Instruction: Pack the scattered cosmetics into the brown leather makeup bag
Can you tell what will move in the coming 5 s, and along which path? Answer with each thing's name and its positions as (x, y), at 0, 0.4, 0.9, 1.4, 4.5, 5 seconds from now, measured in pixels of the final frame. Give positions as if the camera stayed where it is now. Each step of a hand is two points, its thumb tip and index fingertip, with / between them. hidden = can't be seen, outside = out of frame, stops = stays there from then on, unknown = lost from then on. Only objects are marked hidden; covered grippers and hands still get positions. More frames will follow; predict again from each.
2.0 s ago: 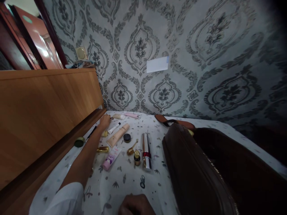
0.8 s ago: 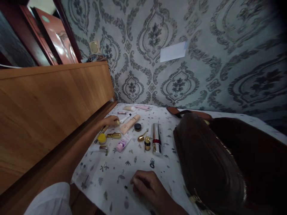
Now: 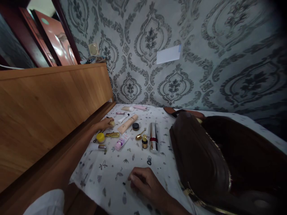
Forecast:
small glass jar with black lid: (135, 127) (135, 127) (136, 127) (129, 134) hidden hidden
left hand: (112, 127)/(114, 122) (126, 123)/(127, 118) (136, 130)/(140, 124) (132, 136)/(133, 130) unknown
right hand: (129, 174)/(132, 187) (129, 175)/(132, 187) (130, 175)/(133, 185) (138, 159)/(135, 154) unknown

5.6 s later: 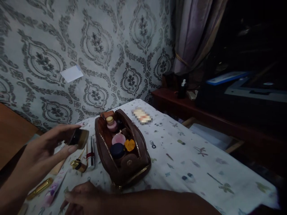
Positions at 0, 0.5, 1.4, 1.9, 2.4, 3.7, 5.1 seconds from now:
small glass jar with black lid: (79, 138) (109, 128) (117, 131) (118, 132) (117, 133) (113, 131) (113, 131)
left hand: (78, 143)/(77, 128) (110, 131)/(111, 123) (115, 139)/(112, 134) (119, 140)/(115, 134) (116, 139)/(114, 132) (112, 124)/(112, 124) (35, 188)/(41, 184)
right hand: (60, 194)/(63, 210) (59, 196)/(63, 211) (59, 204)/outside (52, 205)/outside (50, 207)/outside (51, 209)/outside (65, 186)/(62, 203)

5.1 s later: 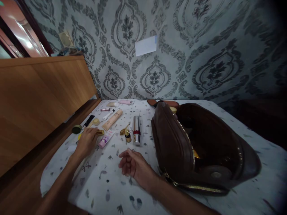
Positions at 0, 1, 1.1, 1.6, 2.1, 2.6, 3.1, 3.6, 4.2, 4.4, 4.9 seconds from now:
left hand: (98, 133)/(100, 132) (111, 126)/(110, 126) (109, 124)/(108, 123) (117, 122)/(114, 120) (107, 117)/(108, 115) (107, 116)/(109, 114) (108, 118)/(106, 114) (109, 116)/(108, 113) (117, 120)/(116, 116) (114, 115)/(112, 115) (111, 115)/(109, 112)

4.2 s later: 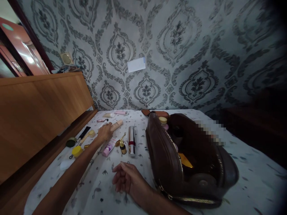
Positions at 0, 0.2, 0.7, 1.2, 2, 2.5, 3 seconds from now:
left hand: (113, 131)/(112, 127) (109, 126)/(107, 126) (106, 126)/(105, 123) (94, 122)/(97, 121) (95, 134)/(94, 133) (81, 153)/(83, 146) (88, 155)/(92, 143)
right hand: (123, 160)/(114, 171) (123, 160)/(114, 171) (122, 161)/(114, 171) (121, 159)/(114, 170) (120, 161)/(114, 171) (119, 161)/(113, 171) (117, 165)/(113, 170)

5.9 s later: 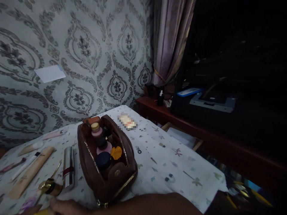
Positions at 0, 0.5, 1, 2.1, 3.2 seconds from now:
small jar with yellow lid: hidden hidden (67, 150) (109, 144) (108, 146)

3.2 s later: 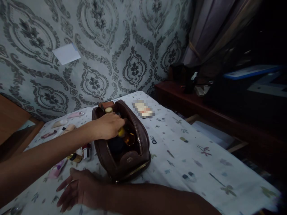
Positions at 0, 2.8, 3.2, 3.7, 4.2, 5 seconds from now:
left hand: (116, 130)/(120, 128) (108, 121)/(112, 121) (125, 132)/(110, 127) (121, 135)/(112, 128) (113, 127)/(110, 129) (113, 142)/(118, 142)
right hand: (76, 171)/(58, 191) (77, 171)/(59, 192) (73, 172)/(57, 194) (70, 168)/(57, 195) (74, 173)/(58, 194) (71, 172)/(56, 194)

